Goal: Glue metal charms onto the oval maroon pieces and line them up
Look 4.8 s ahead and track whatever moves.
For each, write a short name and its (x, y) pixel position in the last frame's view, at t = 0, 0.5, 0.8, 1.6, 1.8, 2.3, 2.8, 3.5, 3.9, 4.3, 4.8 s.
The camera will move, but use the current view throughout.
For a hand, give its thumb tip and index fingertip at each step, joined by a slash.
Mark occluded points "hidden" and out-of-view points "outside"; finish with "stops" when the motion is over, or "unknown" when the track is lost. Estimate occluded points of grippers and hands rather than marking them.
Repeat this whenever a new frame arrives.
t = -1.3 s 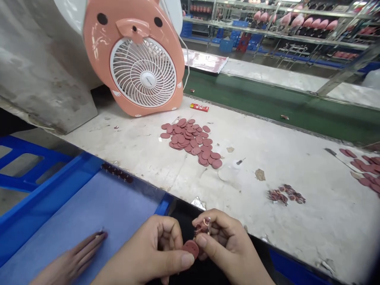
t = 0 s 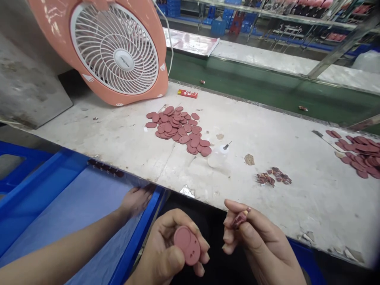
oval maroon piece: (187, 245) (201, 253) (203, 251) (203, 245) (202, 244) (200, 241) (200, 239) (203, 241) (202, 240) stops
small metal figure charm: (240, 219) (224, 246) (217, 246) (213, 244) (212, 245) (209, 242) (208, 243) (212, 249) (211, 248) (209, 245) (208, 245)
left hand: (181, 253)/(193, 234) (195, 240)/(202, 266) (199, 237)/(207, 265) (199, 231)/(204, 254) (198, 230)/(204, 252) (198, 230)/(203, 249) (201, 233)/(206, 242) (203, 233)/(210, 241) (203, 234)/(209, 242) (202, 230)/(207, 238) (199, 230)/(206, 241)
right hand: (242, 221)/(229, 205) (224, 258)/(214, 233) (219, 259)/(215, 251) (217, 254)/(210, 251) (215, 253)/(211, 251) (217, 251)/(209, 248) (217, 250)/(209, 250) (220, 254)/(211, 256) (218, 254)/(208, 255) (219, 250)/(209, 253) (216, 252)/(208, 252)

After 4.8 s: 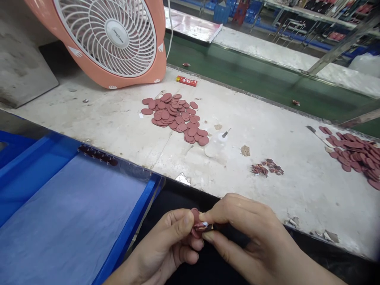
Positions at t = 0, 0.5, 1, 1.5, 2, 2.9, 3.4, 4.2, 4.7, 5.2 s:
oval maroon piece: (195, 222) (196, 227) (194, 227) (193, 226) (190, 222) (157, 194) (118, 181) (126, 171) hidden hidden
small metal figure charm: (203, 226) (204, 228) (201, 229) (199, 229) (197, 223) (146, 206) (108, 189) (121, 174) hidden hidden
left hand: (194, 213)/(200, 224) (194, 216)/(202, 229) (193, 215)/(198, 227) (192, 214)/(196, 225) (188, 212)/(197, 219) (155, 209)/(152, 211) (112, 189)/(112, 193) (124, 173)/(120, 172) (124, 171)/(119, 168) (130, 165)/(126, 162)
right hand: (211, 233)/(202, 233) (213, 240)/(203, 227) (206, 236)/(196, 234) (204, 238)/(194, 235) (201, 236)/(192, 212) (161, 212)/(151, 205) (184, 209)/(173, 208) (205, 185)/(200, 178) (203, 186)/(199, 180) (209, 187)/(204, 181)

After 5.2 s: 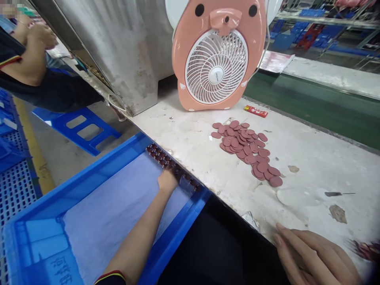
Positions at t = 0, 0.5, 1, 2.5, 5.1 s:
left hand: (181, 173)/(178, 168) (165, 171)/(162, 168) (170, 173)/(167, 171) (166, 168)/(162, 165) (168, 162)/(165, 158)

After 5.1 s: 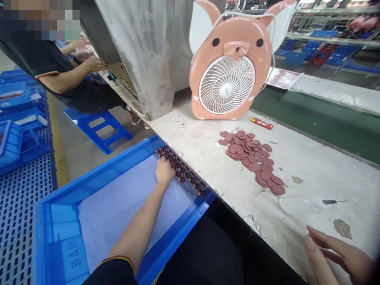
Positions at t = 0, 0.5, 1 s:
left hand: (176, 164)/(174, 160) (173, 178)/(170, 174) (179, 179)/(177, 176)

